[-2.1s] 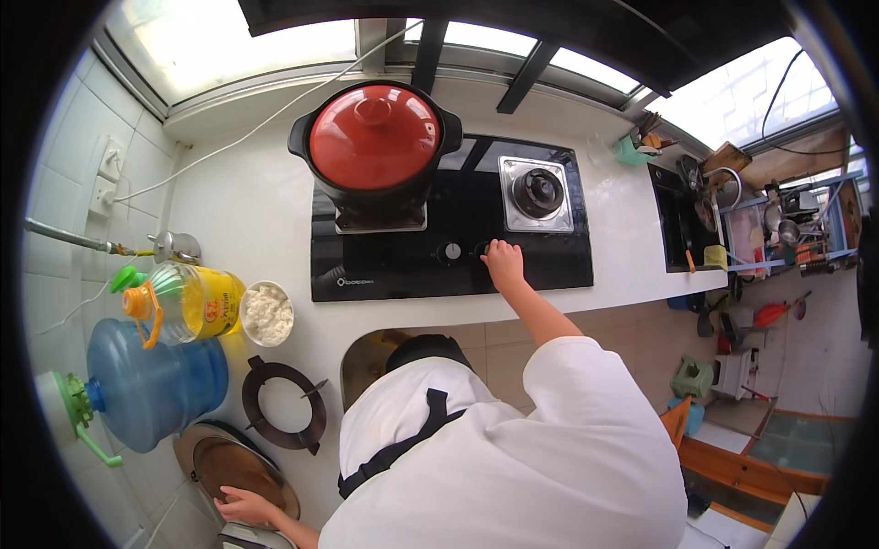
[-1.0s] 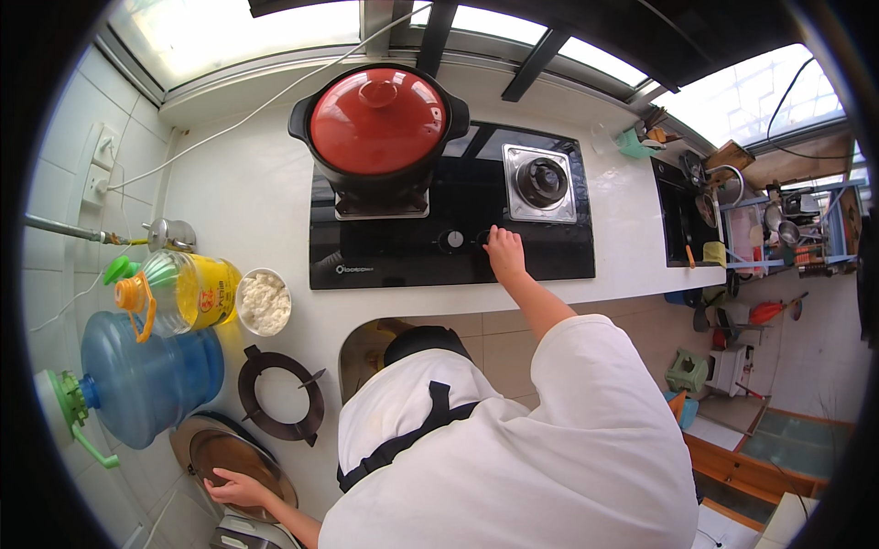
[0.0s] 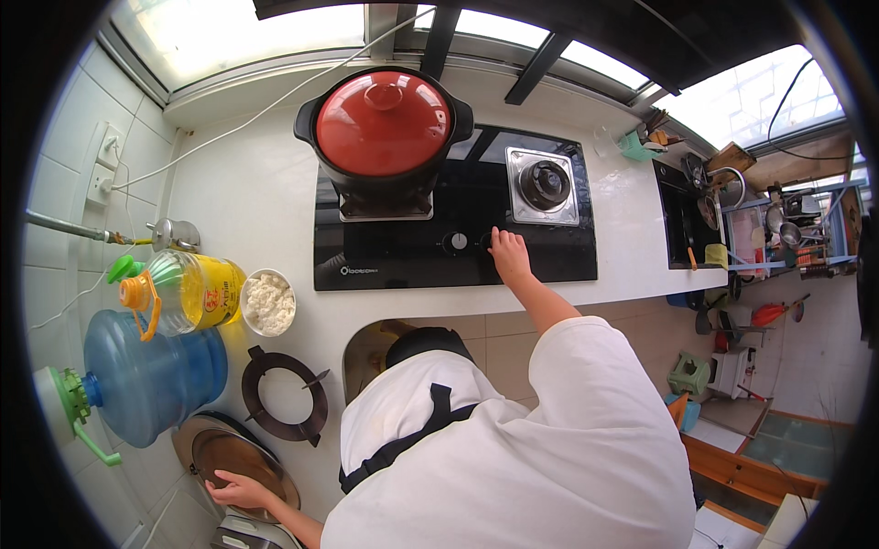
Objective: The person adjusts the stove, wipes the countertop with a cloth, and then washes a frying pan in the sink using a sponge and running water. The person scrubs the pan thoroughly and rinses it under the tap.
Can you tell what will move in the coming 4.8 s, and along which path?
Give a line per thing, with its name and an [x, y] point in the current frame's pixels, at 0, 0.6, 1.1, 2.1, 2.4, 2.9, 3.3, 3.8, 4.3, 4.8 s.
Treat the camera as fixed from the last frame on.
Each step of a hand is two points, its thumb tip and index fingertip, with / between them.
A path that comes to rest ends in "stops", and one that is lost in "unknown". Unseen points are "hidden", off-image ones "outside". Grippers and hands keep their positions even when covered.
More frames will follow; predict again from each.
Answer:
round stove knob: [496, 242] [492, 242] [490, 241] [477, 246] [476, 244] [481, 249] stops
left hand: [214, 470]/[203, 480] [212, 463]/[199, 471] [232, 460]/[212, 460] [398, 288]/[378, 265] [387, 284]/[367, 260] [347, 288]/[325, 266] [353, 287]/[333, 264] [345, 287]/[325, 265] stops
right hand: [490, 250]/[495, 226] [489, 250]/[493, 227] [487, 245]/[489, 224] [473, 252]/[469, 230] [474, 252]/[469, 230] [481, 249]/[484, 229] stops

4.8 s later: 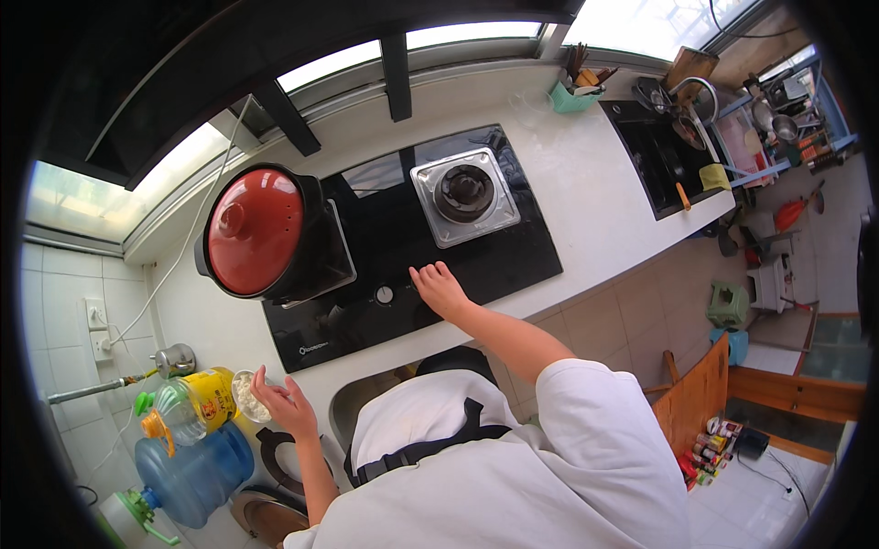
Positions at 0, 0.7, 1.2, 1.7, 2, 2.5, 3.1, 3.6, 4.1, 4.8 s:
left hand: [284, 378]/[261, 367] [283, 389]/[261, 378] [280, 395]/[258, 385] [281, 395]/[258, 386] [284, 392]/[262, 382] [290, 397]/[267, 389] [287, 414]/[264, 407] [292, 403]/[266, 397] stops
right hand: [427, 286]/[413, 266] [429, 286]/[412, 270] [430, 284]/[416, 269] [423, 287]/[427, 261] [426, 287]/[424, 261] [423, 289]/[434, 272] [387, 299]/[393, 278] [394, 298]/[389, 272] [399, 291]/[384, 274] [396, 296]/[381, 279]

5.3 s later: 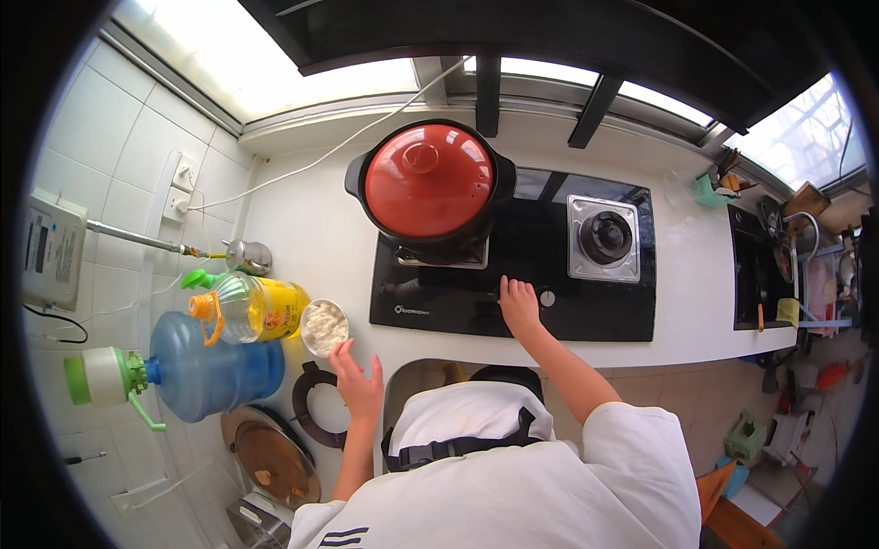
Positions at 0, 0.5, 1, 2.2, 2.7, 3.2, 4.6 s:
left hand: [373, 358]/[350, 340] [373, 357]/[353, 338] [384, 349]/[365, 329] [387, 355]/[368, 336] unknown
right hand: [501, 298]/[506, 279] [524, 298]/[537, 291] [528, 300]/[547, 281] [542, 301]/[536, 279] [542, 304]/[532, 283] [543, 303]/[532, 284] [539, 304]/[551, 279]

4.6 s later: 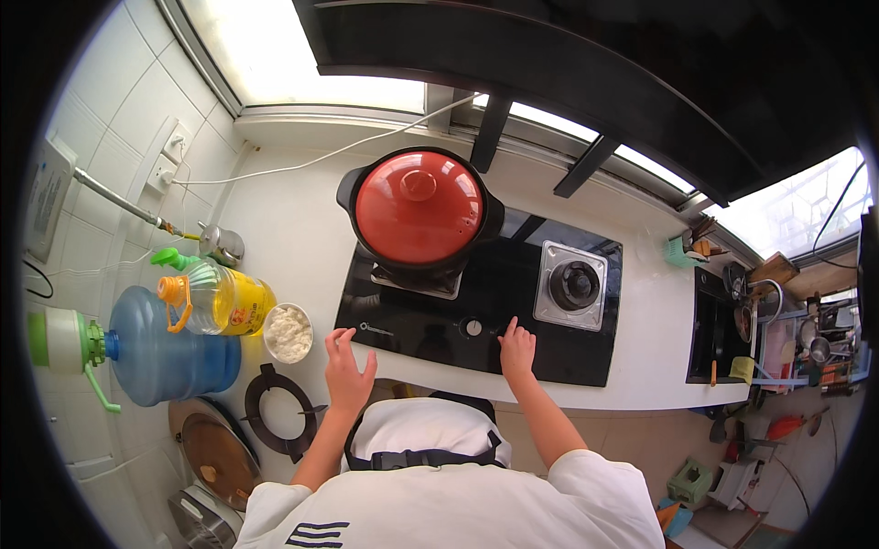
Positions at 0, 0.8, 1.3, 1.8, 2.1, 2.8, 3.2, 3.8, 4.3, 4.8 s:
black clay pot with red lid: [419, 210] [419, 210] [425, 212] [383, 205] [314, 208] [303, 225] [301, 216] stops
left hand: [371, 355]/[352, 332] [343, 323]/[325, 303] [360, 193]/[351, 204] [310, 191]/[315, 204] [245, 199]/[252, 217] [243, 221]/[247, 236] [254, 216]/[240, 226] [301, 456]/[284, 451] [388, 458]/[375, 450] [394, 388]/[389, 366]
right hand: [500, 339]/[515, 318] [504, 339]/[521, 330] [510, 215]/[515, 207] [457, 184]/[465, 179] [373, 191]/[381, 182] [345, 207]/[355, 199] [346, 213]/[361, 189] [392, 381]/[387, 381] [443, 415]/[452, 412] [523, 454]/[529, 457]

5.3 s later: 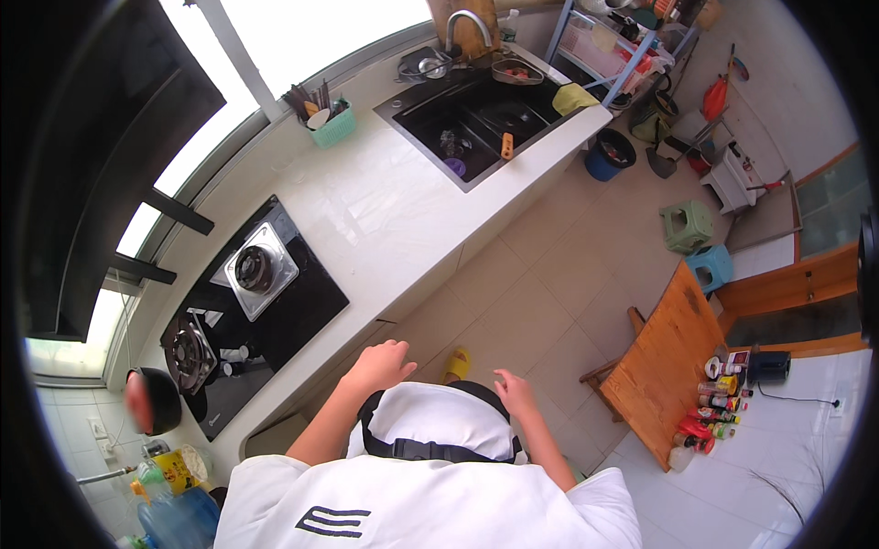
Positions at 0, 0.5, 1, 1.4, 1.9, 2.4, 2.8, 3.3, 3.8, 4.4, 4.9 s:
yellow cloth with dark trim: [574, 99] [574, 99] [574, 99] [574, 99] [557, 88] [497, 137] [488, 132] [491, 150] [460, 151] [435, 144] [345, 200]
clear plastic cup: hidden hidden hidden hidden [363, 77] [322, 113] [297, 138] [273, 166] [229, 225] [227, 225] [226, 234]
left hand: [413, 366]/[401, 354] [443, 243]/[431, 233] [484, 183]/[472, 179] [469, 168]/[451, 165] [535, 119]/[519, 107] [500, 112]/[489, 105] [319, 168]/[280, 152] [289, 181]/[261, 180] [241, 233]/[214, 239] [236, 232]/[198, 224] [327, 192]/[326, 192]
right hand: [496, 383]/[496, 374] [548, 324]/[549, 316] [597, 236]/[600, 231] [592, 122]/[592, 130] [569, 89]/[570, 87] [513, 114]/[503, 110] [496, 133]/[494, 135] [497, 143]/[499, 145] [473, 143]/[467, 137] [442, 146]/[433, 137] [377, 163]/[368, 161]

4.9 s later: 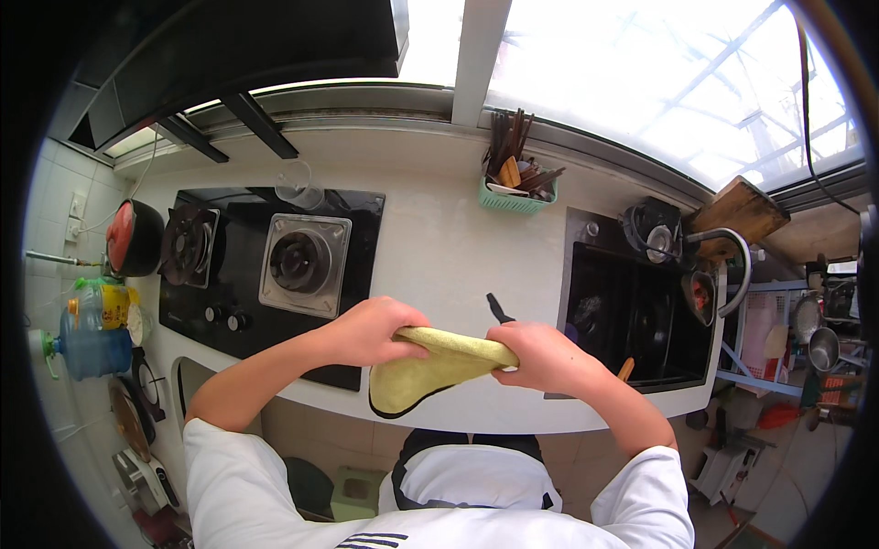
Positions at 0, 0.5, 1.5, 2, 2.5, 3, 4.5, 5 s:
yellow cloth with dark trim: [433, 362] [407, 194] [447, 282] [511, 260] [496, 293] [414, 314] [422, 365] [554, 352]
left hand: [419, 355]/[420, 340] [362, 213]/[366, 190] [458, 332]/[454, 300] [511, 309]/[513, 285] [476, 303]/[471, 298] [391, 352]/[390, 346] [385, 440]/[388, 430] [399, 428]/[405, 418]
right hand: [501, 369]/[496, 352] [444, 235]/[451, 207] [480, 326]/[479, 294] [543, 287]/[546, 264] [482, 339]/[486, 330] [449, 347]/[435, 344] [387, 392]/[375, 379] [549, 369]/[541, 367]

